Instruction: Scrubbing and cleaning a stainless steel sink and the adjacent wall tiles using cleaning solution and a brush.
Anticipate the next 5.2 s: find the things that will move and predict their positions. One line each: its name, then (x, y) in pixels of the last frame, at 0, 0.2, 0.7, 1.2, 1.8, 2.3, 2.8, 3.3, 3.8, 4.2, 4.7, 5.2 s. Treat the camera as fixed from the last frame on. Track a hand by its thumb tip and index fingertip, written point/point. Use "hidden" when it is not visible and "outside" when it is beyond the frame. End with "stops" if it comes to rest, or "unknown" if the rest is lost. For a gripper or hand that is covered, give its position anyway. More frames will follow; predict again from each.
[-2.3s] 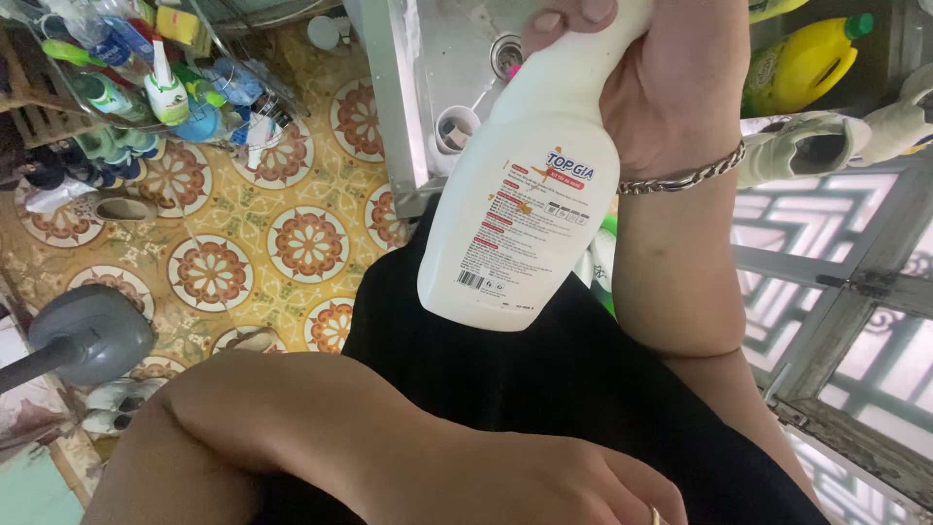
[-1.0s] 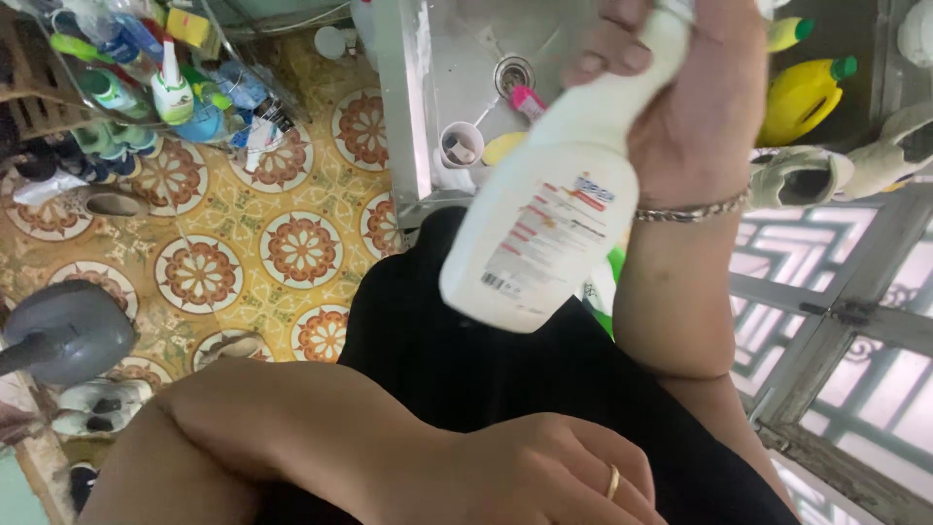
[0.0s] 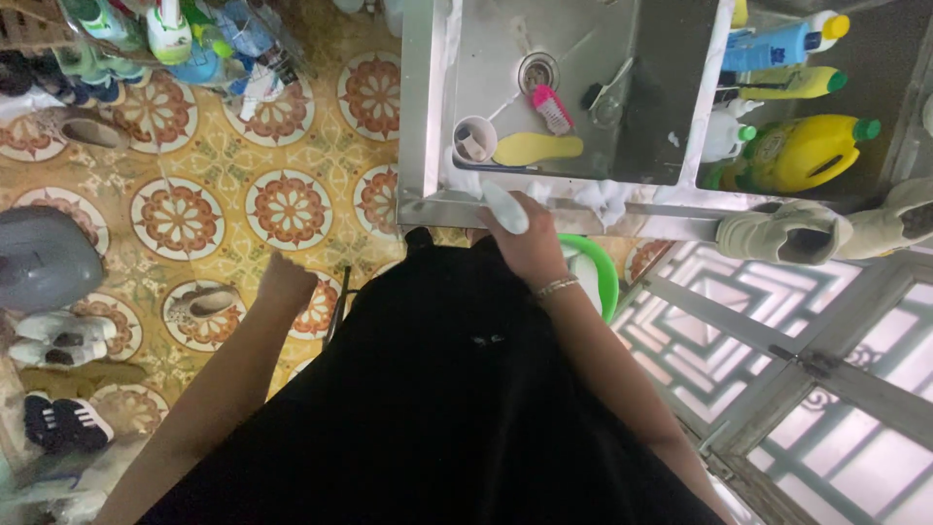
white Top Gia spray bottle: (510, 222) (497, 212) (617, 248) (701, 223) (594, 68) (578, 42) (573, 25) (569, 12) (557, 7) (565, 20) (521, 59) (521, 59)
left hand: (311, 295)/(308, 285) (313, 304)/(305, 299) (317, 276)/(308, 267) (483, 153)/(445, 128) (506, 135)/(448, 92) (506, 141)/(440, 100) (506, 140)/(444, 101) (510, 134)/(446, 97) stops
right hand: (481, 214)/(493, 203) (476, 204)/(487, 195) (621, 193)/(629, 197) (717, 181)/(721, 191) (599, 23)/(614, 27) outside/(585, 14) outside outside outside outside outside outside

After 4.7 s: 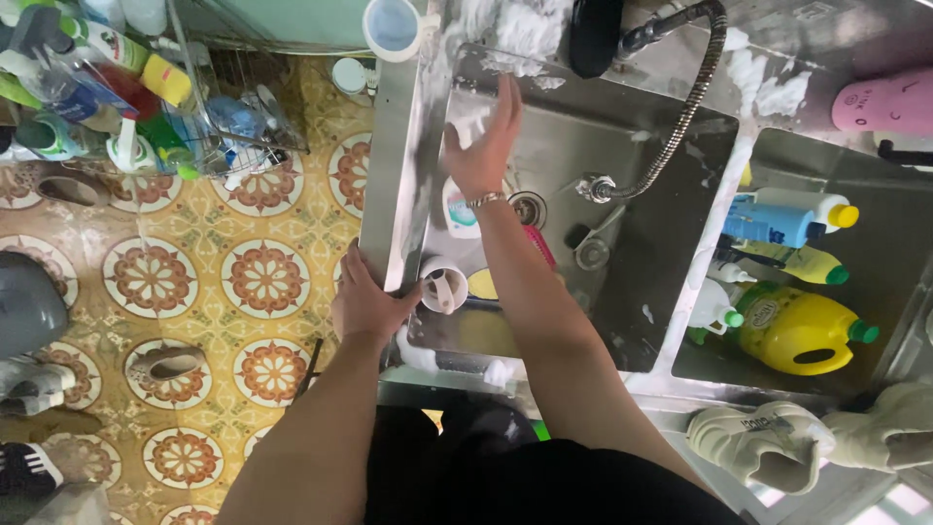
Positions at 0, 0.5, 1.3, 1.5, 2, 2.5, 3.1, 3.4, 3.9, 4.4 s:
small white cup with handle: (394, 26) (401, 43) (608, 379) (671, 442) (672, 469) (830, 501) (840, 508) (815, 476) (787, 453) (794, 463)
left hand: (423, 286)/(352, 239) (420, 285)/(351, 243) (407, 250)/(339, 202) (384, 277)/(340, 219) (656, 392)/(672, 401) (845, 475)/(842, 475) (858, 492)/(839, 486) (832, 457)/(811, 454) (793, 419)/(794, 441) (802, 431)/(798, 449)
right hand: (445, 134)/(504, 76) (383, 75)/(411, 11) (571, 373)/(629, 362) (630, 428)/(690, 433) (652, 505)/(740, 477) outside outside/(834, 513) (798, 510)/(794, 466) (862, 481)/(837, 448) (836, 474)/(840, 459)

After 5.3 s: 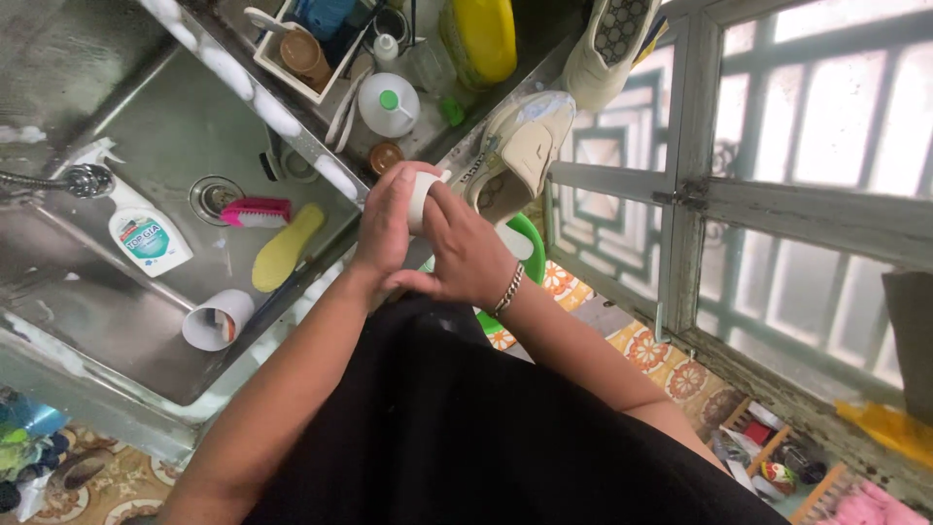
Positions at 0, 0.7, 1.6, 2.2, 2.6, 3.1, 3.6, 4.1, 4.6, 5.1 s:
small white cup with handle: (421, 200) (430, 163) (531, 106) (508, 96) (479, 151) (484, 121) (464, 140) (379, 205) (278, 409) (226, 411)
left hand: (402, 172)/(435, 177) (385, 129)/(438, 126) (529, 77)/(540, 93) (480, 61)/(515, 69) (454, 116)/(488, 127) (460, 84)/(496, 100) (439, 104)/(474, 116) (333, 185)/(382, 175) (234, 402)/(275, 372) (188, 413)/(212, 379)
right hand: (389, 292)/(410, 195) (534, 120)/(467, 149) (505, 158)/(517, 109) outside outside outside outside outside (169, 192)/(99, 122) (46, 42)/outside

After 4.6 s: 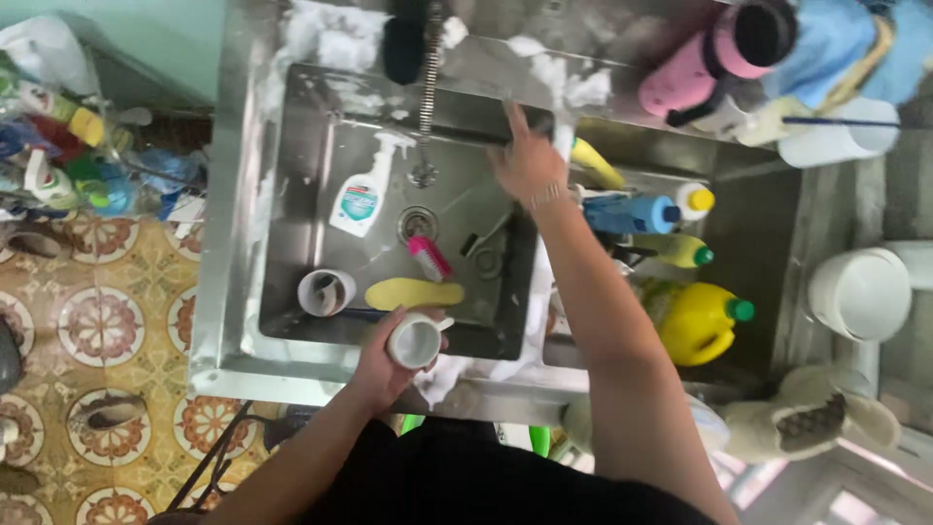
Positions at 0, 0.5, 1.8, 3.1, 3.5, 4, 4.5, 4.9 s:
small white cup with handle: (415, 341) (377, 305) (501, 139) (464, 157) (516, 137) (479, 131) (537, 130) (594, 178)
left hand: (396, 308)/(438, 318) (351, 279)/(392, 277) (479, 116)/(503, 122) (454, 141)/(464, 135) (515, 147)/(524, 144) (493, 130)/(486, 126) (503, 122)/(517, 120) (496, 102)/(507, 98)
right hand: (491, 154)/(514, 92) (531, 32)/outside (536, 131)/(538, 118) (500, 109)/(494, 106) (562, 118)/(555, 151) (503, 86)/(492, 103) (514, 137)/(538, 122) (564, 184)/(601, 160)

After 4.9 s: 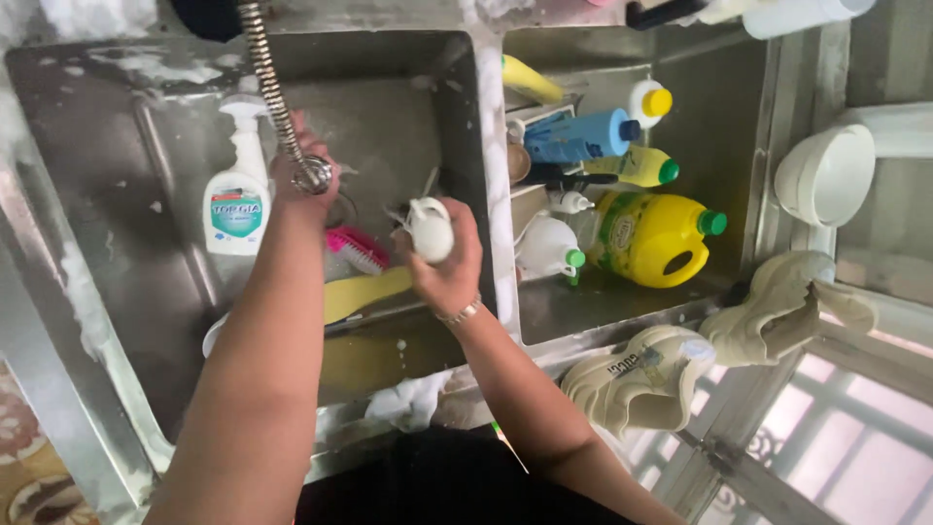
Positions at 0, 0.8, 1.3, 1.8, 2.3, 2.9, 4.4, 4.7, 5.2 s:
white Top Gia spray bottle: (238, 190) (238, 190) (238, 190) (238, 190) (238, 190) (233, 184) (323, 218) (303, 214) (240, 219)
small white cup with handle: (430, 232) (528, 154) (494, 143) hidden hidden hidden hidden hidden hidden
left hand: (287, 126)/(300, 118) (298, 227)/(287, 239) (143, 333)/outside (97, 350)/outside (96, 346)/outside (107, 331)/outside (109, 336)/outside stops
right hand: (398, 249)/(431, 210) (528, 145)/(532, 146) (421, 145)/(417, 132) (340, 75)/(326, 104) outside (220, 137)/(283, 115) (307, 219)/(320, 208) (291, 214)/(302, 202) (217, 222)/(231, 195)

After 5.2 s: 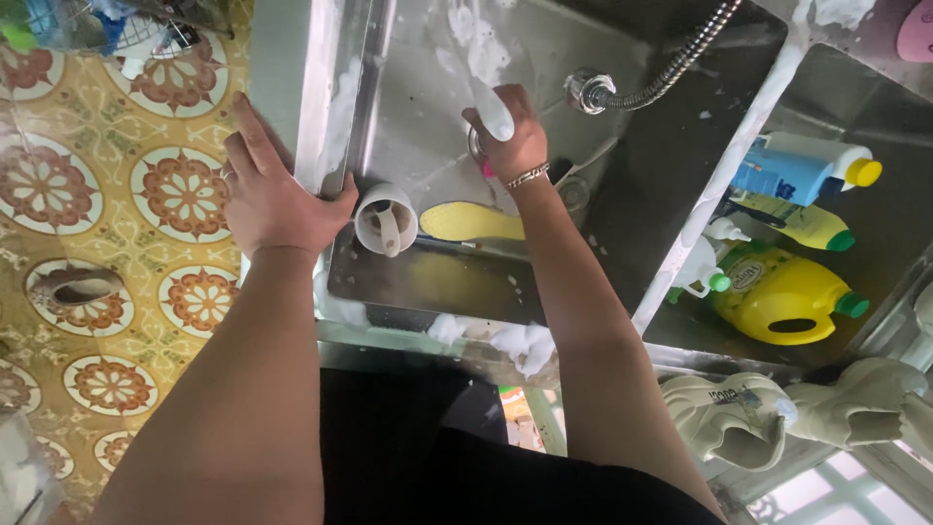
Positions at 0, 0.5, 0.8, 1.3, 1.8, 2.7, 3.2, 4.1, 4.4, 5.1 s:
white Top Gia spray bottle: (496, 124) (495, 142) (509, 157) (594, 194) (637, 162) (646, 147) (683, 135) (713, 153) (743, 133) (652, 204)
right hand: (466, 116)/(487, 97) (470, 134)/(488, 112) (486, 155)/(508, 124) (620, 136)/(619, 143) (670, 117)/(672, 121) (655, 84)/(667, 78) (696, 84)/(703, 67) (723, 39)/(722, 39) outside (665, 108)/(673, 98)

